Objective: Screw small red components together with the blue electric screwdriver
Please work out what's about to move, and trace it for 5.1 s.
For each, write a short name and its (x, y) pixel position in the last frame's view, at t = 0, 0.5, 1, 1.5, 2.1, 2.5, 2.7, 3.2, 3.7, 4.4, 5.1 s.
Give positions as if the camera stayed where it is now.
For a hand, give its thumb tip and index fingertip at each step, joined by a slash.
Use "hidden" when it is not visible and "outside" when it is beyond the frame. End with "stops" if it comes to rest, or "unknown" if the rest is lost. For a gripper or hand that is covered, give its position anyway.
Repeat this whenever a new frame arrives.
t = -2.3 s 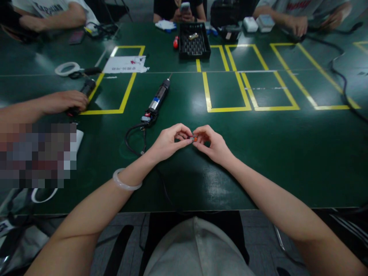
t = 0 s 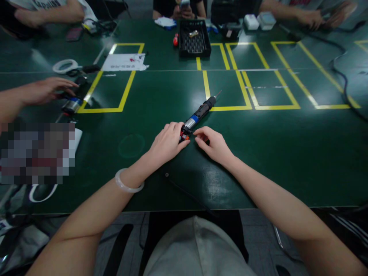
black and blue electric screwdriver: (195, 118) (163, 103) (140, 97) (140, 98) (140, 98) (140, 98) (140, 98) (140, 98) (141, 97) (187, 115) (196, 120)
small red component: (185, 137) (152, 120) (130, 114) (131, 104) (190, 144) (193, 138) (195, 138) (194, 137) (195, 136) (192, 139) (189, 141)
left hand: (187, 141)/(184, 127) (156, 124)/(152, 111) (137, 117)/(127, 107) (139, 107)/(138, 105) (192, 138)/(198, 127) (192, 134)/(190, 138) (194, 141)/(191, 136) (184, 131)/(182, 128) (144, 119)/(135, 111) (182, 138)/(177, 125) (192, 144)/(187, 130)
right hand: (197, 140)/(194, 137) (198, 139)/(197, 141) (198, 140)/(196, 141) (197, 140)/(196, 141) (192, 142)/(191, 141) (193, 141)/(196, 137) (194, 143)/(195, 139) (197, 141)/(196, 138) (196, 140)/(197, 137) (193, 141)/(194, 140) (191, 143)/(192, 145)

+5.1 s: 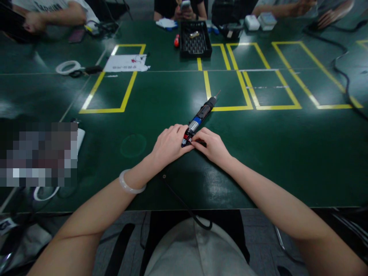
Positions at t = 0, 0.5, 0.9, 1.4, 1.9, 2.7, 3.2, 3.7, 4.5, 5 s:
black and blue electric screwdriver: (198, 120) (197, 119) (169, 105) (150, 99) stops
small red component: (190, 140) (184, 138) (157, 122) (136, 116) (133, 111) (192, 142) (194, 139) (194, 138) (195, 137) (196, 136)
left hand: (193, 144)/(188, 130) (187, 140)/(185, 127) (162, 124)/(156, 113) (144, 117)/(138, 106) (140, 114)/(137, 112) (193, 137)/(196, 127) (194, 136)/(195, 136) (196, 143)/(193, 136) (190, 138)/(190, 133) (154, 115)/(144, 101)
right hand: (192, 143)/(193, 145) (195, 143)/(191, 141) (197, 143)/(194, 143) (196, 143)/(193, 143) (196, 143)/(193, 144) (191, 143)/(194, 142) (192, 145)/(194, 138) (194, 142)/(196, 138) (196, 142)/(197, 138) (197, 140)/(196, 135)

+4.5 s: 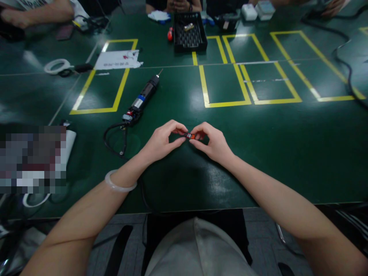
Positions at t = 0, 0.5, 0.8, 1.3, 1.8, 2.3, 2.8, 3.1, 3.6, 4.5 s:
black and blue electric screwdriver: (141, 97) (141, 97) (141, 97) (147, 99) (190, 120) (192, 120) (191, 121) (192, 120) (191, 119) (140, 96)
small red component: (190, 136) (191, 134) (191, 133) (189, 135) (190, 139) (190, 141) (189, 143) (186, 143) (184, 142) (136, 113)
left hand: (185, 137)/(186, 131) (147, 113)/(135, 99) (153, 113)/(145, 101) (149, 122)/(141, 111) (186, 146)/(181, 131) (188, 148)/(183, 133) (188, 147)/(183, 133) (189, 146)/(183, 133) (185, 144)/(183, 130) (143, 115)/(135, 108)
right hand: (192, 141)/(192, 137) (192, 138)/(191, 133) (191, 138)/(193, 134) (191, 139)/(191, 135) (191, 142)/(191, 139) (192, 147)/(193, 143) (190, 148)/(191, 146) (190, 146)/(190, 147) (198, 138)/(196, 138) (196, 139)/(195, 141)

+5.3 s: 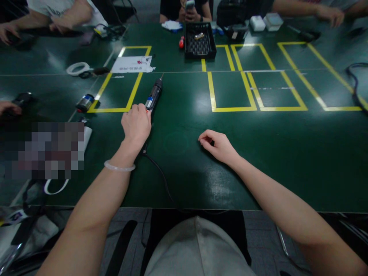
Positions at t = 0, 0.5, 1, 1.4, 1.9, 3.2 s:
black and blue electric screwdriver: (151, 99) (151, 99) (151, 99) (151, 99) (151, 99) (167, 104)
small red component: (147, 112) (147, 111) (169, 126) (194, 143) (197, 137) (197, 137)
left hand: (151, 113)/(146, 112) (150, 112)/(147, 112) (164, 112)/(164, 110) (199, 137)/(199, 131) (198, 140)/(195, 136) (171, 133)/(164, 118)
right hand: (202, 141)/(200, 143) (202, 141)/(200, 144) (200, 142)/(199, 143) (195, 142)/(195, 141) (198, 138)/(201, 134) (198, 141)/(200, 137)

